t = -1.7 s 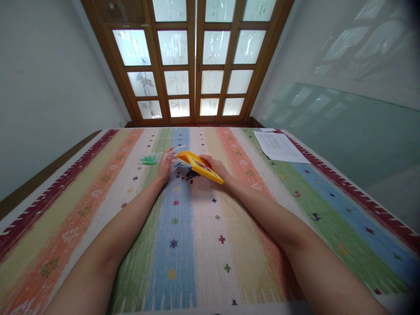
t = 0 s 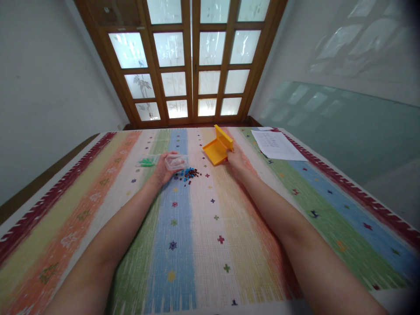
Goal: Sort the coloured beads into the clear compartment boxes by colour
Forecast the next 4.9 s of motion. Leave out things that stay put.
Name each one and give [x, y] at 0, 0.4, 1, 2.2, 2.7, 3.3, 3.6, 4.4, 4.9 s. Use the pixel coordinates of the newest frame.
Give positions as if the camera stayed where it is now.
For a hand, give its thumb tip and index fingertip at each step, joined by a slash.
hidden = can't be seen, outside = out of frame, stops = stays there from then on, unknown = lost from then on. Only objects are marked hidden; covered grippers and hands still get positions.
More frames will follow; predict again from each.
yellow hinged box: hidden hidden [214, 156] [226, 152] stops
clear rectangular plastic box: [176, 162] [185, 158] [201, 158] stops
small clear plastic box: hidden hidden hidden [187, 157] [197, 159] [202, 164] [200, 163] stops
left hand: [169, 151]/[178, 154] [183, 156]/[179, 151] [196, 153]/[198, 149] [188, 161]/[193, 152] [196, 164]/[197, 151] [197, 166]/[200, 162] [192, 160]/[195, 158] [192, 168]/[196, 164] [195, 171]/[198, 162]

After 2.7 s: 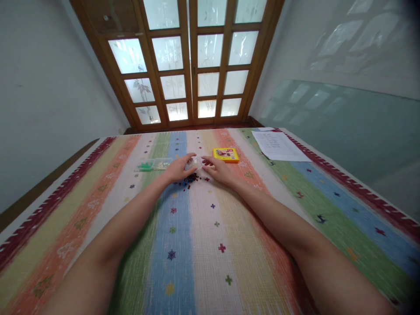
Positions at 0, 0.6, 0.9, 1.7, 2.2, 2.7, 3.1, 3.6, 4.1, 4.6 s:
small clear plastic box: [194, 164] [200, 169] [197, 168] [195, 170] [195, 168] [199, 168] [197, 167] [181, 164] stops
clear hinged plastic box: [162, 164] [162, 164] [162, 164] [162, 164] [162, 164] [162, 164] [162, 164] [162, 164] [162, 165] [174, 173]
left hand: [195, 168]/[195, 155] [196, 170]/[199, 165] [190, 164]/[194, 162] [190, 173]/[194, 168] [193, 175]/[196, 166] [197, 174]/[200, 165] [193, 171]/[196, 162] [178, 169]/[185, 160] [164, 168]/[166, 156] [187, 170]/[190, 158]
right hand: [204, 168]/[201, 159] [200, 175]/[198, 168] [201, 176]/[197, 164] [206, 172]/[196, 165] [204, 173]/[196, 163] [198, 173]/[199, 166] [202, 167]/[200, 167] [202, 166]/[199, 169] [202, 167]/[200, 170] [199, 172]/[197, 160]

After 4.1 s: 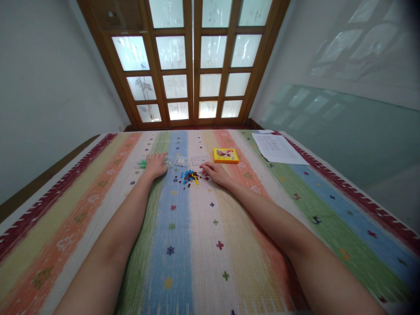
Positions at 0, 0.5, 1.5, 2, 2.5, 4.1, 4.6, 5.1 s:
clear hinged plastic box: [165, 162] [190, 164] [197, 168] [197, 167] [191, 168] [185, 163] [186, 166] [192, 164]
left hand: [165, 166]/[167, 155] [188, 169]/[192, 157] [195, 171]/[198, 163] [194, 169]/[197, 162] [186, 159]/[189, 158] [173, 160]/[178, 157] [176, 160]/[182, 158] [189, 164]/[188, 157]
right hand: [203, 167]/[200, 169] [200, 171]/[198, 160] [198, 171]/[197, 162] [197, 170]/[195, 160] [197, 175]/[196, 159] [203, 176]/[189, 167] [203, 176]/[193, 162] [197, 173]/[200, 155]

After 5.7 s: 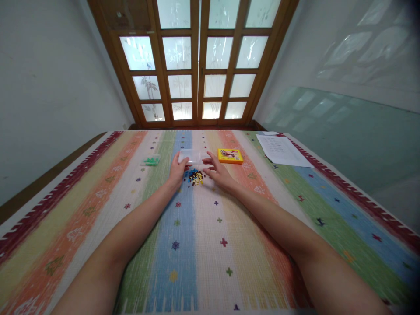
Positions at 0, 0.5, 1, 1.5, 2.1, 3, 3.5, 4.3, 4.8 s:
clear hinged plastic box: [190, 157] [168, 155] [174, 159] stops
clear plastic bead box: [152, 161] [152, 161] [152, 161] [155, 160] [202, 169] [203, 170] [198, 165] [206, 164] [205, 166]
left hand: [190, 158]/[183, 151] [167, 156]/[159, 151] [167, 156]/[163, 151] [157, 165]/[153, 155] [204, 174]/[202, 163] [202, 175]/[202, 157] [189, 172]/[192, 155] [191, 175]/[202, 161] [192, 175]/[206, 160]
right hand: [203, 170]/[207, 152] [206, 167]/[206, 153] [206, 167]/[206, 155] [206, 168]/[205, 157] [202, 174]/[197, 164] [206, 164]/[204, 168] [208, 163]/[203, 163] [212, 167]/[208, 166] [211, 166]/[208, 163]

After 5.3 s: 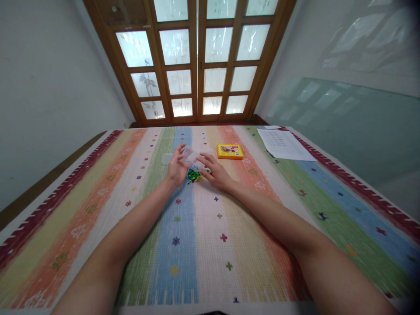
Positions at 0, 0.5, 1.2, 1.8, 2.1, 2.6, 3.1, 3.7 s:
yellow hinged box: [230, 151] [230, 151] [228, 152] [226, 151] [227, 151] [226, 151] [212, 147] [182, 152]
clear rectangular plastic box: [203, 157] [203, 157] [203, 157] [203, 157] [205, 157] [204, 156] [202, 157] [179, 161]
small clear plastic box: [187, 156] [187, 156] [187, 156] [187, 156] [187, 156] [187, 156] [188, 157] [170, 160]
clear hinged plastic box: [168, 158] [168, 158] [168, 158] [168, 158] [168, 158] [174, 159] [158, 157] [148, 159]
clear plastic bead box: [190, 157] [190, 157] [171, 157] [156, 157] [164, 149] [174, 154] [166, 152] [156, 154]
right hand: [201, 171]/[196, 158] [207, 166]/[203, 153] [227, 159]/[231, 150] [229, 159]/[232, 149] [228, 158]/[233, 151] [228, 160]/[230, 146] [213, 155]/[218, 143] [183, 160]/[189, 148]

